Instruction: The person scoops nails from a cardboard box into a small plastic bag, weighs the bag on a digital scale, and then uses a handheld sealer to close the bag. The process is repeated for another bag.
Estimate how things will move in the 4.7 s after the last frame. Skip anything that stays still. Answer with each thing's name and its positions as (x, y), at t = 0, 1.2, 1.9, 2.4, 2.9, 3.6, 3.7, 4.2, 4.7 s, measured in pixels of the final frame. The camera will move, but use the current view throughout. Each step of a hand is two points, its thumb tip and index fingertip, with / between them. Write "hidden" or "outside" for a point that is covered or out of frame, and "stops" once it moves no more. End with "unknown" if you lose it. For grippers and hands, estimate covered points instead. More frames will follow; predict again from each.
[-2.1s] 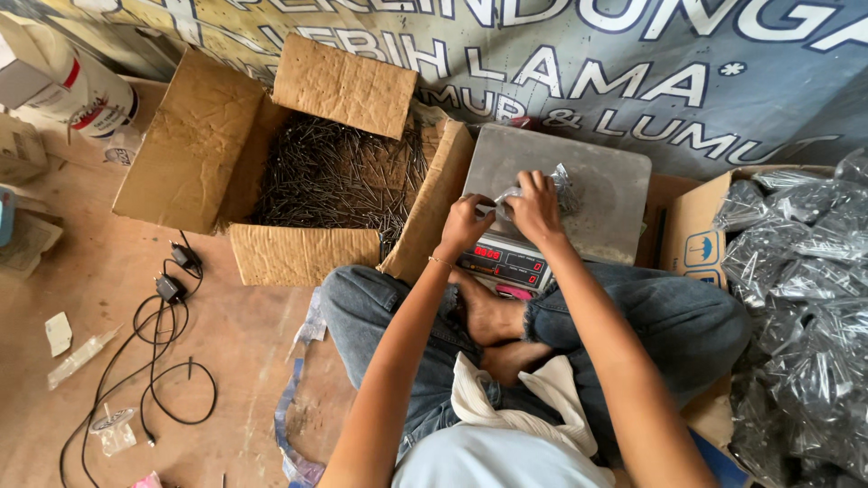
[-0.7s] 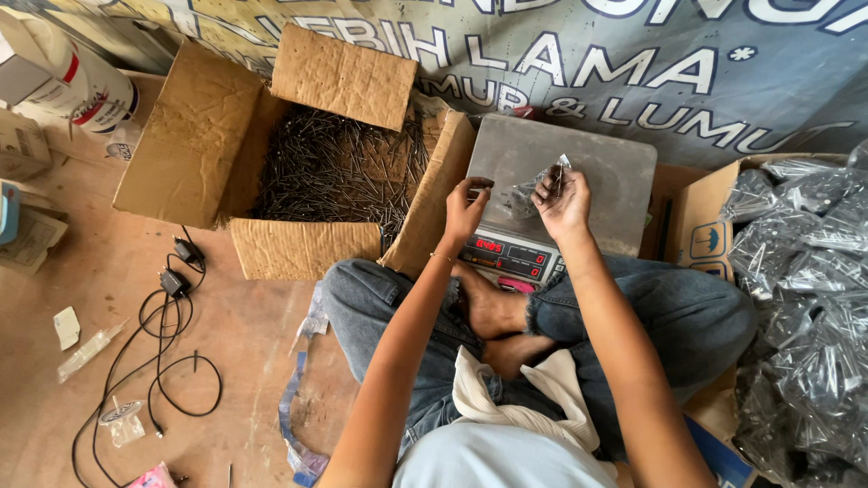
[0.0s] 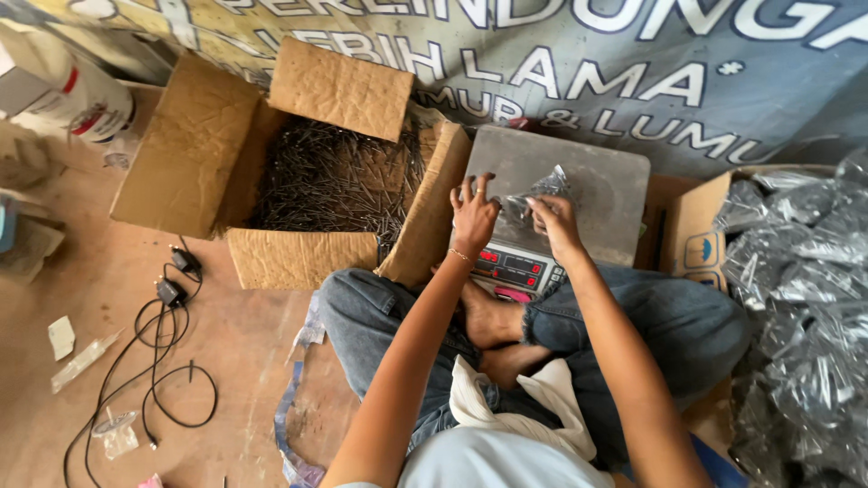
small handful of loose nails: hidden (536, 223) (538, 219) (544, 229) (569, 233) (528, 233) (535, 232) (536, 233) (433, 236)
left hand: (507, 208)/(503, 208) (534, 225)/(518, 209) (497, 224)/(492, 221) (500, 227)/(501, 224) (506, 223)/(502, 224) (524, 227)/(507, 220) (530, 224)/(512, 212) (514, 219)/(502, 215) (405, 224)/(374, 203)
right hand: (522, 193)/(518, 210) (554, 196)/(535, 194) (560, 199)/(537, 197) (564, 210)/(545, 209) (591, 217)/(568, 212) (554, 207)/(527, 201) (562, 203)/(538, 203) (562, 211)/(538, 200) (440, 210)/(428, 210)

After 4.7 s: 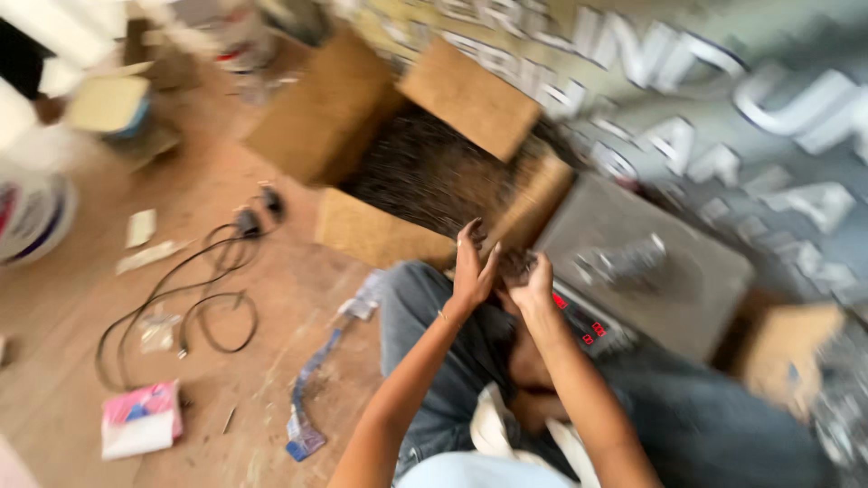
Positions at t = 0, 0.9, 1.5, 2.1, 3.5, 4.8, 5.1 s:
small clear plastic bag of nails: (624, 260) (630, 267) (666, 273) (651, 279) (657, 282) stops
left hand: (505, 246)/(481, 217) (595, 292)/(618, 287) (664, 241)/(667, 233) (646, 278)/(691, 269) (647, 259)/(653, 260) (648, 272)/(649, 268) (657, 267)/(652, 263)
right hand: (531, 245)/(519, 241) (614, 301)/(605, 290) (664, 277)/(681, 268) (691, 272)/(680, 272) (692, 276)/(685, 274) (678, 283)/(681, 282) (674, 281)/(677, 280)

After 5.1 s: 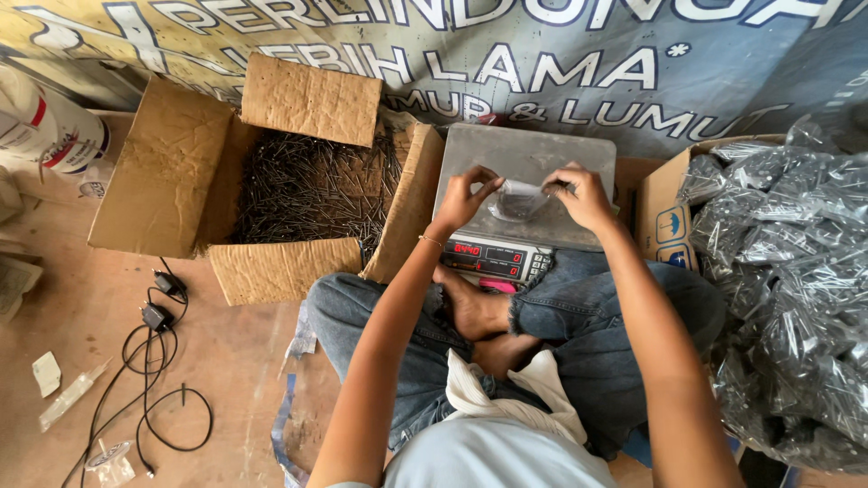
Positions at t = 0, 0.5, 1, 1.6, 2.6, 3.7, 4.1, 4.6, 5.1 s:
pink stapler: (498, 286) (498, 286) (498, 286) (498, 286) (498, 286) (535, 250) (545, 252) (549, 251) (565, 252)
right hand: (536, 188)/(538, 186) (529, 189)/(532, 186) (530, 199)/(536, 194) (522, 193)/(527, 187) (495, 254)/(510, 239) (551, 228)/(548, 223) (551, 231)/(542, 216) (589, 250)/(543, 218) (605, 245)/(583, 237)

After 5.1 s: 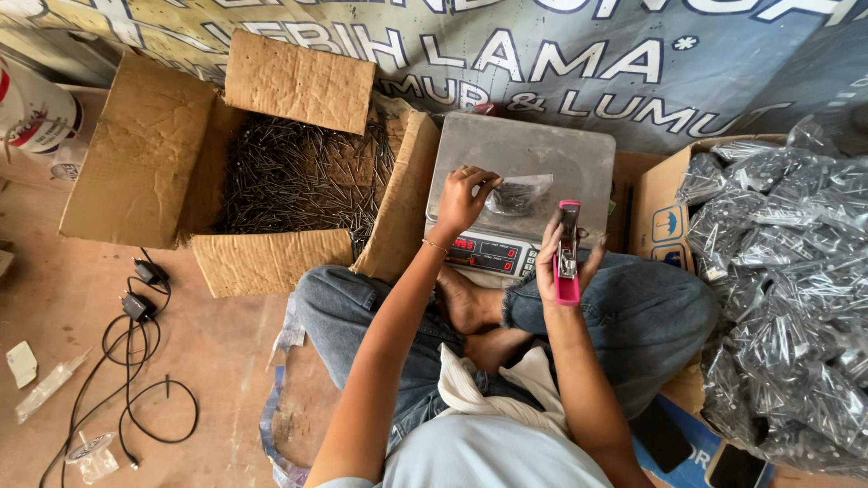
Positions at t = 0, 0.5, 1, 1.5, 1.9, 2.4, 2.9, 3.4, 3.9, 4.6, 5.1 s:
small clear plastic bag of nails: (517, 195) (518, 196) (518, 196) (518, 196) (515, 198) (507, 194) (498, 196) (492, 196) (490, 196) (508, 192) (511, 195)
pink stapler: (567, 252) (563, 262) (539, 249) (556, 254) (557, 206) (527, 156) (514, 165) (508, 162) (513, 160) (557, 168) (560, 153)
right hand: (608, 245)/(585, 237) (608, 251)/(582, 233) (558, 239)/(555, 232) (580, 259)/(556, 245) (563, 191)/(570, 188) (511, 150)/(537, 124) (501, 162)/(523, 132) (514, 128)/(525, 134) (524, 137)/(526, 150) (539, 145)/(552, 130) (550, 146)/(588, 115)

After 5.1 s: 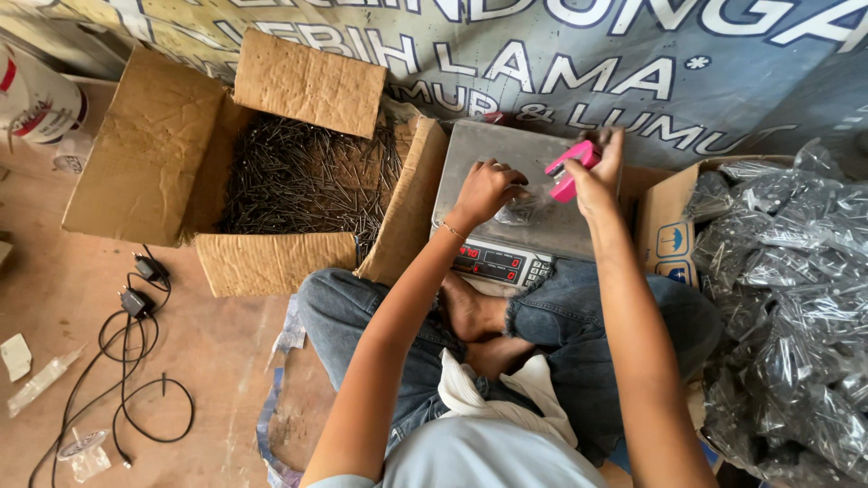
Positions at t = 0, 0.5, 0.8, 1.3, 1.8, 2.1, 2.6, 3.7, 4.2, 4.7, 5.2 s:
small clear plastic bag of nails: (521, 206) (531, 208) (530, 207) (529, 208) (533, 208) (533, 211) (529, 214) (526, 201) (526, 201) (526, 201) (536, 192)
pink stapler: (574, 168) (556, 186) (580, 196) (569, 203) (578, 179) (561, 183) (557, 189) (533, 241) (488, 280) stops
left hand: (535, 197)/(533, 186) (540, 198)/(535, 187) (535, 201)/(529, 189) (540, 203)/(534, 194) (548, 201)/(541, 195) (547, 199)/(541, 192) (547, 196)/(540, 191) (532, 179)/(524, 156) (493, 178)/(489, 163) (496, 183)/(487, 165) (533, 191)/(513, 194)
right hand: (562, 159)/(602, 131) (541, 182)/(568, 156) (547, 183)/(552, 166) (546, 209)/(544, 206) (562, 166)/(598, 153) (548, 170)/(576, 153) (565, 174)/(587, 155) (521, 229)/(531, 234) (490, 264)/(497, 260) (550, 211)/(581, 196) (544, 176)/(593, 186)

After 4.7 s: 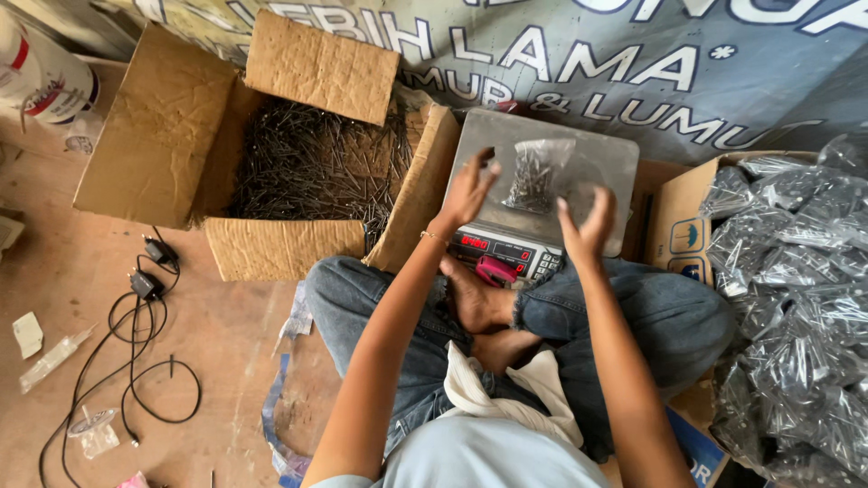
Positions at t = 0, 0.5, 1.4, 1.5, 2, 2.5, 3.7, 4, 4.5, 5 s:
small clear plastic bag of nails: (534, 176) (547, 180) (659, 246) (732, 267) outside outside hidden hidden hidden hidden
left hand: (506, 171)/(497, 152) (543, 181)/(522, 183) (606, 272)/(591, 273) (647, 295)/(635, 280) outside (846, 408)/outside (496, 271)/(499, 262) (476, 262)/(480, 254) (475, 263)/(477, 257) (471, 263)/(471, 254)
right hand: (560, 201)/(592, 187) (555, 166)/(604, 178) (612, 256)/(635, 242) (655, 281)/(686, 267) outside outside (506, 267)/(504, 274) (502, 266)/(505, 274) (504, 282)/(500, 271) (500, 269)/(500, 279)

